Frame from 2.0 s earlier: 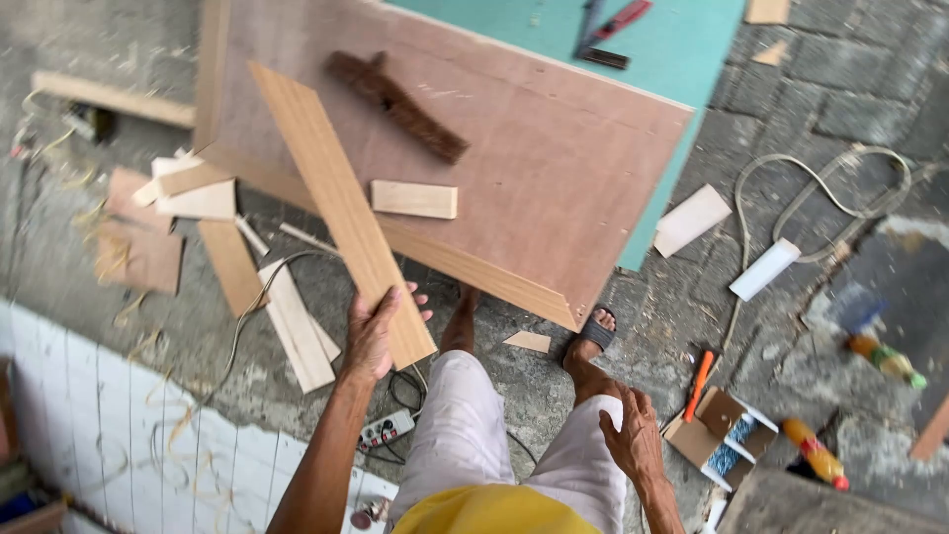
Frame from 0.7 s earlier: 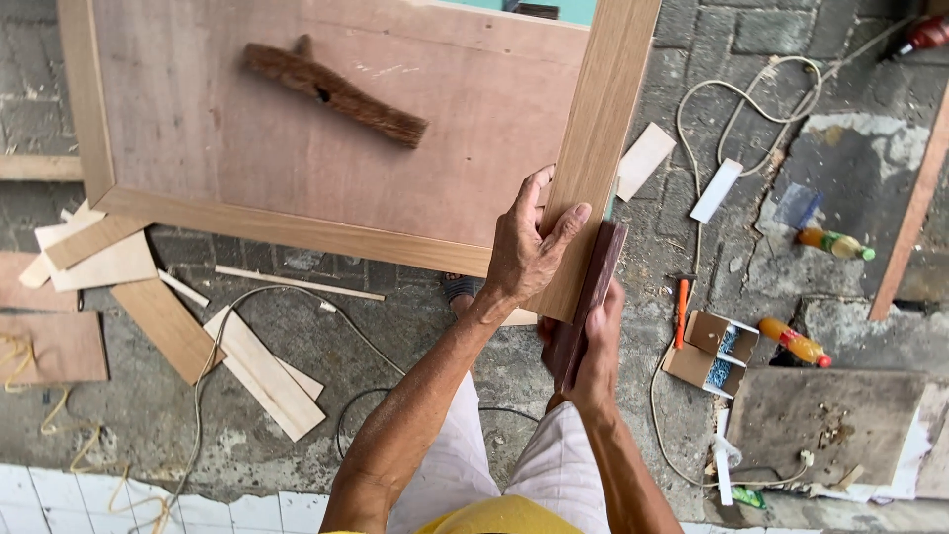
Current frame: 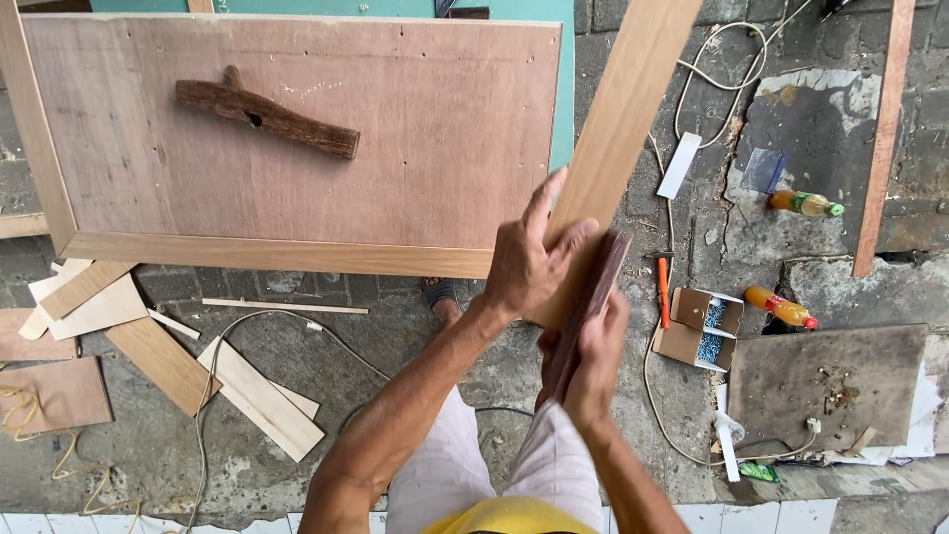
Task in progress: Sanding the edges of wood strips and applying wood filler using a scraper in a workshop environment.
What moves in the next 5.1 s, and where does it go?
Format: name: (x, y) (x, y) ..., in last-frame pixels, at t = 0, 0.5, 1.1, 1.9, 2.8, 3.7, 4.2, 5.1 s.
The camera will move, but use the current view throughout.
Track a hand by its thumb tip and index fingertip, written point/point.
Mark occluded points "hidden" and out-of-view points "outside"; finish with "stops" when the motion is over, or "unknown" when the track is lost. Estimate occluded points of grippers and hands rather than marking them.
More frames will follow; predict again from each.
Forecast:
mitered wood strip: (615, 133) (635, 176) (637, 176) (586, 170) (624, 218) (530, 236) (542, 259) (609, 419)
sanding block: (587, 314) (639, 256) (616, 310) (624, 298) (641, 253) (584, 298) (589, 317) (668, 314)
left hand: (594, 231)/(568, 171) (595, 276)/(573, 218) (603, 277)/(580, 209) (566, 248)/(543, 191) (578, 325)/(562, 263) (528, 327)/(507, 293) (529, 320)/(516, 297) (589, 468)/(548, 370)
right hand: (595, 322)/(591, 283) (651, 261)/(652, 216) (618, 322)/(617, 282) (646, 295)/(637, 259) (648, 257)/(649, 222) (603, 307)/(600, 255) (612, 320)/(608, 262) (684, 325)/(667, 244)

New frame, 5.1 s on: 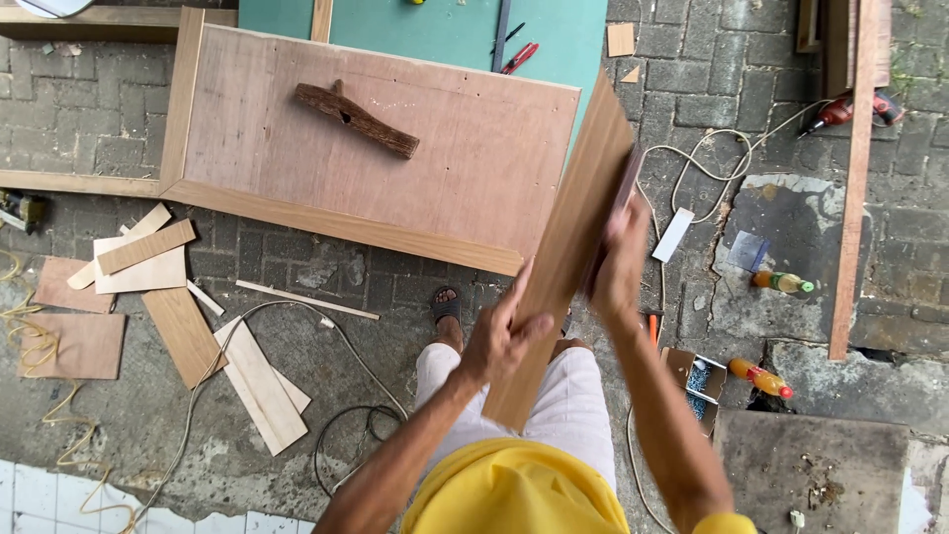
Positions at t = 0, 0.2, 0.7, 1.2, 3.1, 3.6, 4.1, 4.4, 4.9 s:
mitered wood strip: (564, 252) (563, 236) (546, 129) (600, 177) (507, 176) stops
mitered wood strip: (181, 98) (181, 98) (181, 98) (181, 98) (183, 87) (188, 93) (126, 21) (153, 45) (121, 121)
sanding block: (614, 215) (592, 266) (561, 319) (630, 196) hidden hidden (386, 214) (256, 98) (216, 148)
left hand: (550, 322)/(531, 262) (545, 321)/(529, 262) (545, 212)/(509, 154) (590, 245)/(559, 187) (193, 106)/(164, 88) (200, 115)/(182, 87) (137, 43)/(135, 23) (131, 42)/(138, 47) (113, 91)/(74, 21)
right hand: (622, 216)/(622, 186) (608, 245)/(618, 200) (572, 313)/(568, 267) (628, 212)/(628, 180) unknown

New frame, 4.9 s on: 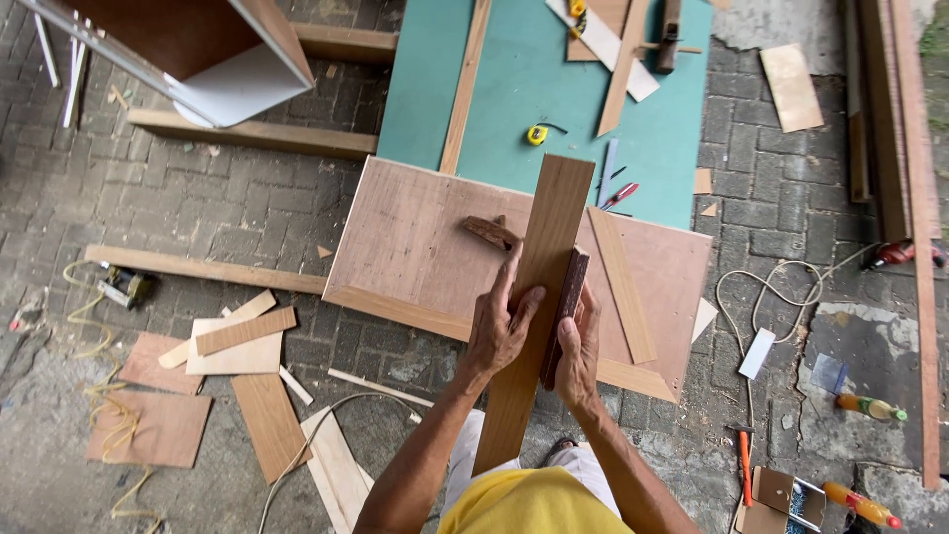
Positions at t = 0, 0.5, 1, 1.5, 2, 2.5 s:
mitered wood strip: (534, 304) (583, 385) (607, 383) (613, 308) (604, 349) (523, 300)
sanding block: (565, 316) (668, 318) (716, 272) (614, 418) (604, 405) (704, 519)
left hand: (537, 284)/(524, 237) (590, 373)/(583, 321) (617, 371)/(608, 317) (627, 285)/(613, 234) (629, 367)/(624, 315) (562, 303)/(548, 292)
right hand: (572, 322)/(583, 277) (667, 328)/(688, 286) (720, 283)/(733, 229) (609, 437)/(626, 381) (607, 410)/(640, 378) (715, 507)/(708, 501)

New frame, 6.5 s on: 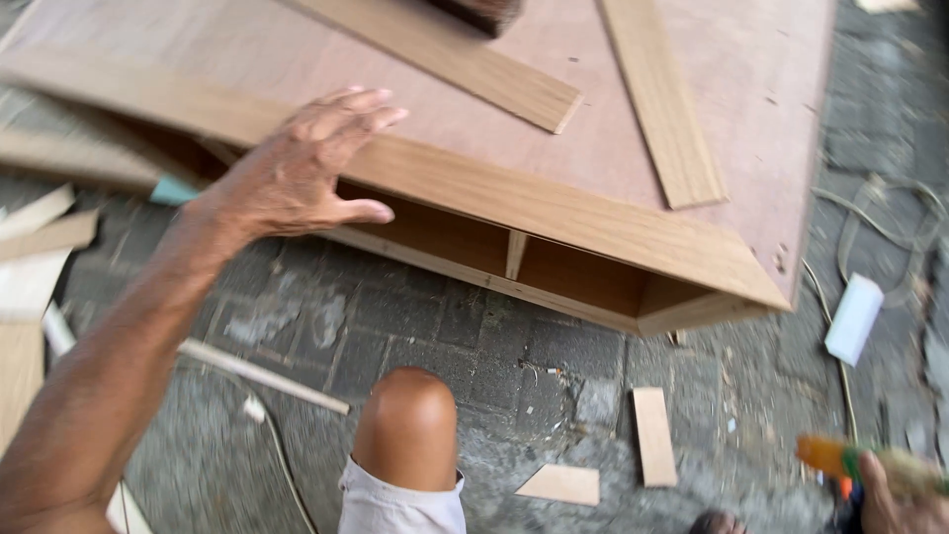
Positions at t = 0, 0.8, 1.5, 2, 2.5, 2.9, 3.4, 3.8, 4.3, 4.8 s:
long mitered wood strip: (423, 175) (382, 153) (201, 142) (294, 111) (309, 144) (431, 183) stops
green-capped plastic bottle: (875, 466) outside (775, 471) outside outside (564, 430) (383, 330) (336, 332) (269, 290) (257, 288)
blue-handled scraper: hidden outside outside outside outside outside (578, 429) (506, 357) (476, 351) (470, 343)
left hand: (391, 222)/(402, 111) (276, 153)/(302, 119) outside (198, 81)/(200, 92) (245, 132)/(241, 143) (387, 443)/(430, 334) (358, 395)/(364, 337) (315, 370)/(319, 307) (253, 311)/(290, 267) (243, 299)/(281, 270)
right hand: (865, 453)/(892, 459) outside (754, 469)/(781, 463) outside outside (522, 450)/(565, 409) (624, 402)/(571, 394) (508, 374)/(514, 352) (458, 371)/(477, 354) (460, 366)/(470, 348)

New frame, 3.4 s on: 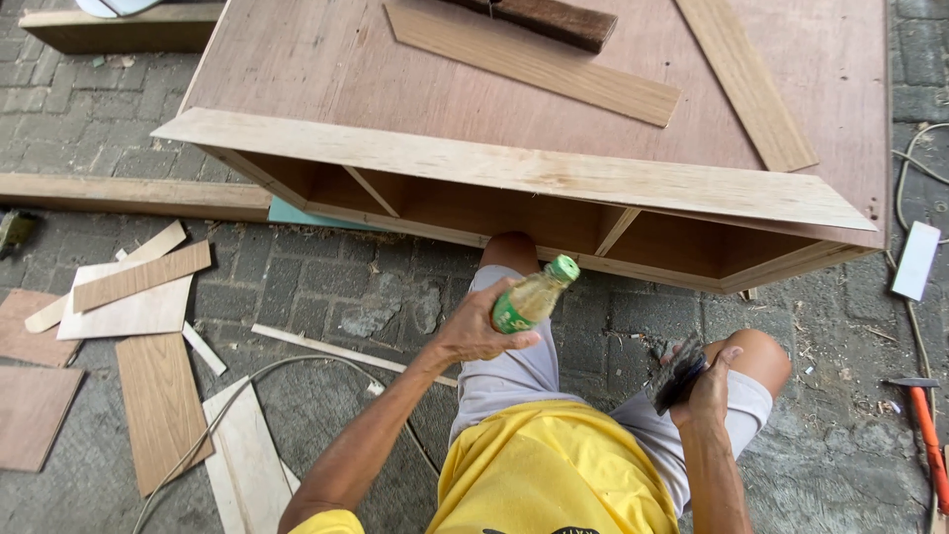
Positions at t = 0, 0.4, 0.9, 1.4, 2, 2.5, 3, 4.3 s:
green-capped plastic bottle: (531, 297) (503, 300) (454, 271) (459, 268) (450, 272) (455, 264) (536, 275) (598, 311)
blue-handled scraper: (679, 374) (620, 315) (616, 309) (616, 305) (591, 315) (572, 331) (616, 350) (918, 457)
left hand: (537, 344)/(532, 300) (507, 326)/(499, 280) (445, 288)/(480, 249) (451, 277)/(488, 250) (441, 291)/(478, 253) (449, 287)/(482, 243) (547, 317)/(538, 262) (610, 328)/(606, 296)
right hand: (734, 339)/(678, 341) (641, 322)/(639, 305) (617, 318)/(628, 303) (616, 314)/(622, 299) (599, 330)/(598, 316) (581, 351)/(577, 343) (624, 361)/(617, 343) (911, 474)/(929, 463)

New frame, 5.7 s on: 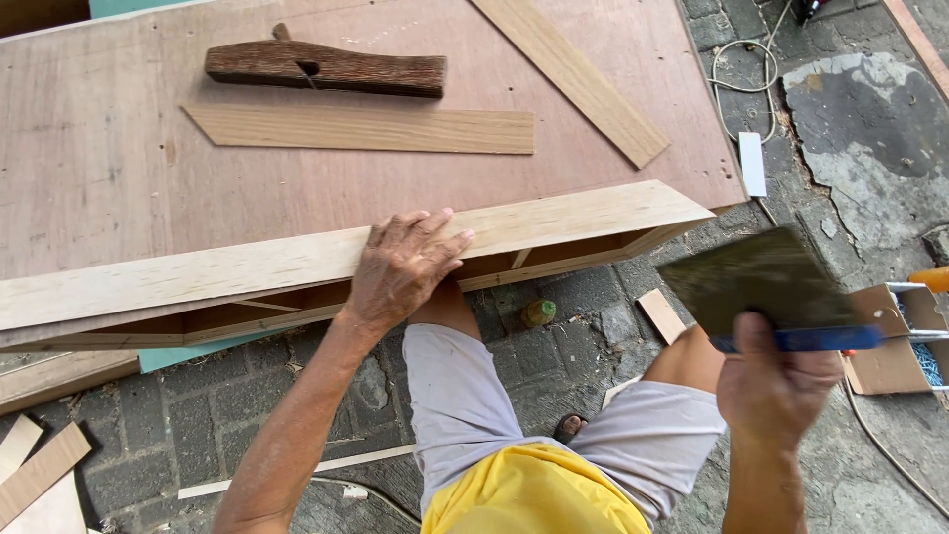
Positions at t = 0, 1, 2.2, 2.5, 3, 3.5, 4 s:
blue-handled scraper: (768, 292) (545, 234) (618, 227) (618, 219) (617, 219) (616, 219) (619, 238)
right hand: (747, 322)/(778, 283) (566, 260)/(533, 228) (637, 249)/(610, 220) (640, 241)/(611, 214) (639, 239)/(610, 214) (635, 240)/(607, 214) (640, 262)/(613, 240)

